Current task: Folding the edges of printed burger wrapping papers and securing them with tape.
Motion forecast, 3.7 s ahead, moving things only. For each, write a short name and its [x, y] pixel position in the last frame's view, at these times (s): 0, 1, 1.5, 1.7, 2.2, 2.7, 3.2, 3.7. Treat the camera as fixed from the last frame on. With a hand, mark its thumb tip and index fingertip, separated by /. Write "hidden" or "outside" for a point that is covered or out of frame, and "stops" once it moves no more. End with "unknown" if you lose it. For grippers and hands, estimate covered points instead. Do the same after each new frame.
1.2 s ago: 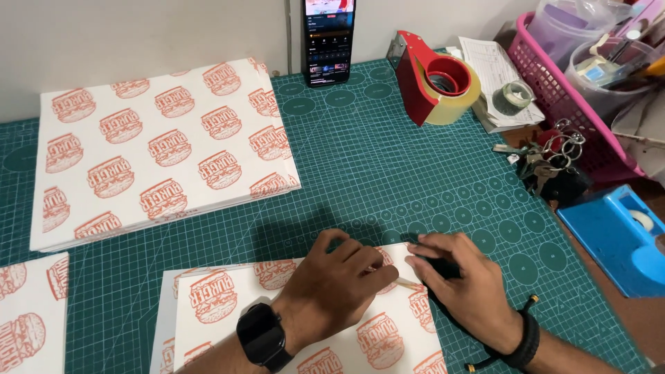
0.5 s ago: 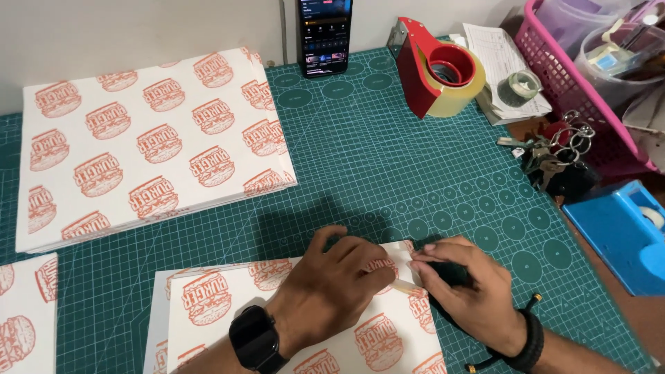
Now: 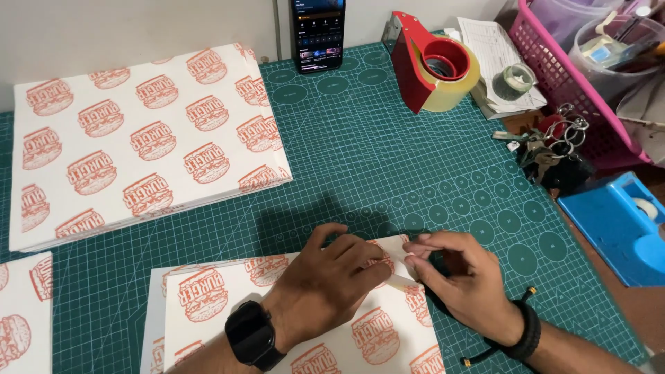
left hand: [365, 266]/[387, 268] [370, 267]/[385, 274] [374, 266]/[385, 273] [374, 266]/[386, 271] [368, 265]/[400, 262] [364, 265]/[374, 281] stops
right hand: [411, 268]/[421, 239] [410, 264]/[426, 239] [411, 265]/[428, 240] [419, 270]/[429, 254] [406, 261]/[414, 231] [404, 261]/[411, 235] [413, 264]/[427, 234] [408, 266]/[425, 237]

